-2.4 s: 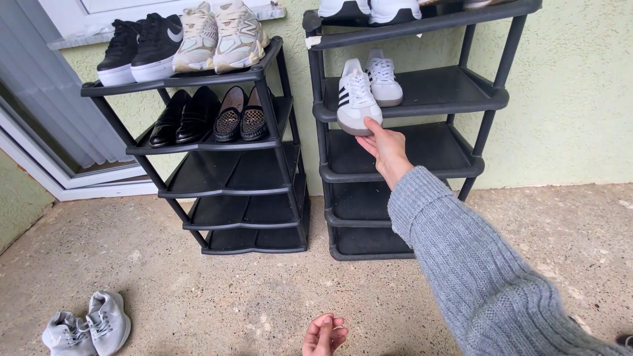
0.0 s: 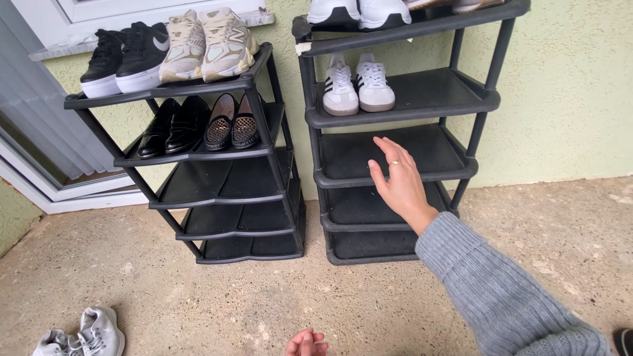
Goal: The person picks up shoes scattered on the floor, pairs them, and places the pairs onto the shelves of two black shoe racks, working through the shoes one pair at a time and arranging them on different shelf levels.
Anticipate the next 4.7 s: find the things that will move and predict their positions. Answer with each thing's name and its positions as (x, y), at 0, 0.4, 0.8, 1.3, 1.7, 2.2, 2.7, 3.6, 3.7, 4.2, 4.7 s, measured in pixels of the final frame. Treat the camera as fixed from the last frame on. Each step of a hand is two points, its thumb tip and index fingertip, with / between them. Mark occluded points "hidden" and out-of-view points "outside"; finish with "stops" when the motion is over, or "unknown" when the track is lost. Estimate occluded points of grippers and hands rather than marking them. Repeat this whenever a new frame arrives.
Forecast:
left hand: (308, 335)/(312, 331) (369, 317)/(373, 311) (496, 291)/(500, 284) outside outside outside outside outside outside outside outside
right hand: (372, 163)/(375, 140) (463, 223)/(469, 204) (560, 278)/(569, 261) outside outside outside outside outside outside outside outside

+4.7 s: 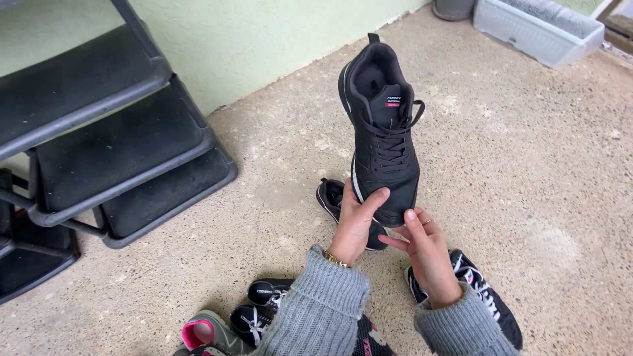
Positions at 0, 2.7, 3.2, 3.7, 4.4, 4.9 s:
black running shoe with black laces: (381, 133) outside outside stops
right hand: (409, 213)/(398, 209) outside outside outside (318, 140)/(324, 122) (387, 172)/(393, 161)

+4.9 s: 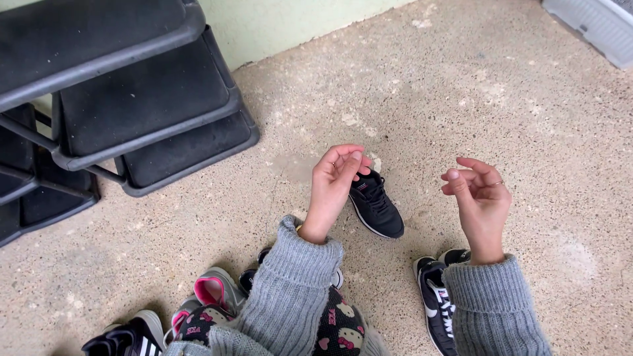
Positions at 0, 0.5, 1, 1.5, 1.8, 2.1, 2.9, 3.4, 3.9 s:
black running shoe with black laces: (374, 203) (374, 203) (369, 195) (381, 182) (389, 124) (371, 107) (199, 58) outside outside
left hand: (358, 155)/(362, 149) (367, 173)/(367, 161) (368, 175)/(362, 161) (369, 167)/(363, 162) (382, 157)/(351, 156) (382, 154)/(346, 138) (205, 105)/(190, 87) (16, 123)/(32, 94) outside
right hand: (449, 172)/(458, 161) (415, 188)/(427, 179) (392, 215)/(408, 218) (404, 206)/(411, 210) (426, 172)/(429, 176) (417, 165)/(420, 166) (261, 191)/(259, 137) (133, 206)/(29, 199) (38, 184)/outside

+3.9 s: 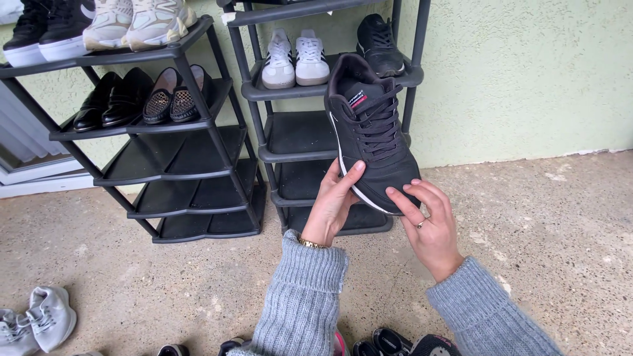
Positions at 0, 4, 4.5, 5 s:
black running shoe with black laces: (371, 135) (343, 53) (342, 52) (343, 59)
right hand: (401, 204)/(390, 191) (341, 95)/(338, 76) (345, 100)/(342, 79) (360, 110)/(370, 92)

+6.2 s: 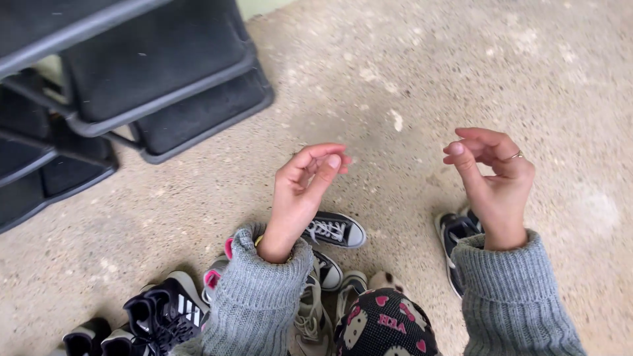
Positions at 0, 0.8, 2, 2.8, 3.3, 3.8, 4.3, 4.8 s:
black Nike sneaker with white laces: (452, 249) (452, 249) (492, 235) hidden hidden hidden outside outside
left hand: (337, 161)/(343, 148) (527, 162)/(530, 164) (511, 203)/(512, 203) unknown
right hand: (450, 146)/(458, 132) (537, 233)/(546, 228) (511, 254)/(515, 248) unknown

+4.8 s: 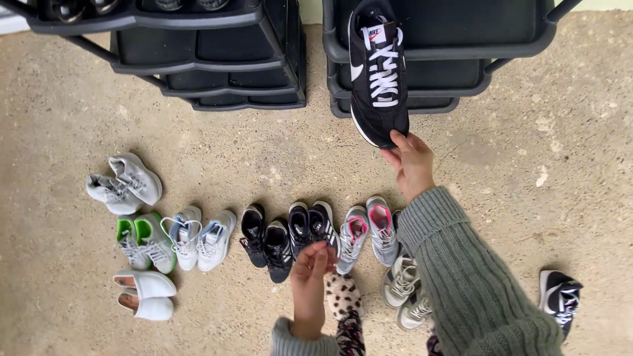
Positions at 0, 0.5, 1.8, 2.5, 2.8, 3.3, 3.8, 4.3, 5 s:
black Nike sneaker with white laces: (378, 74) (361, 57) (368, 40) (365, 61) (365, 61) (365, 61) (359, 42) outside outside
left hand: (323, 253)/(326, 247) (293, 251)/(297, 244) (338, 244)/(340, 238) (342, 233)/(345, 229) (337, 225)/(340, 221) (319, 221)/(321, 217) (314, 211)/(315, 207) (312, 206)/(312, 202) (331, 212)/(333, 208)
right hand: (391, 135)/(396, 132) (373, 113)/(379, 115) (379, 96)/(391, 82) (375, 166)/(374, 151) (366, 160)/(365, 142) (360, 129)/(359, 113) (362, 106)/(359, 84) (363, 79)/(355, 53) (376, 142)/(377, 125)

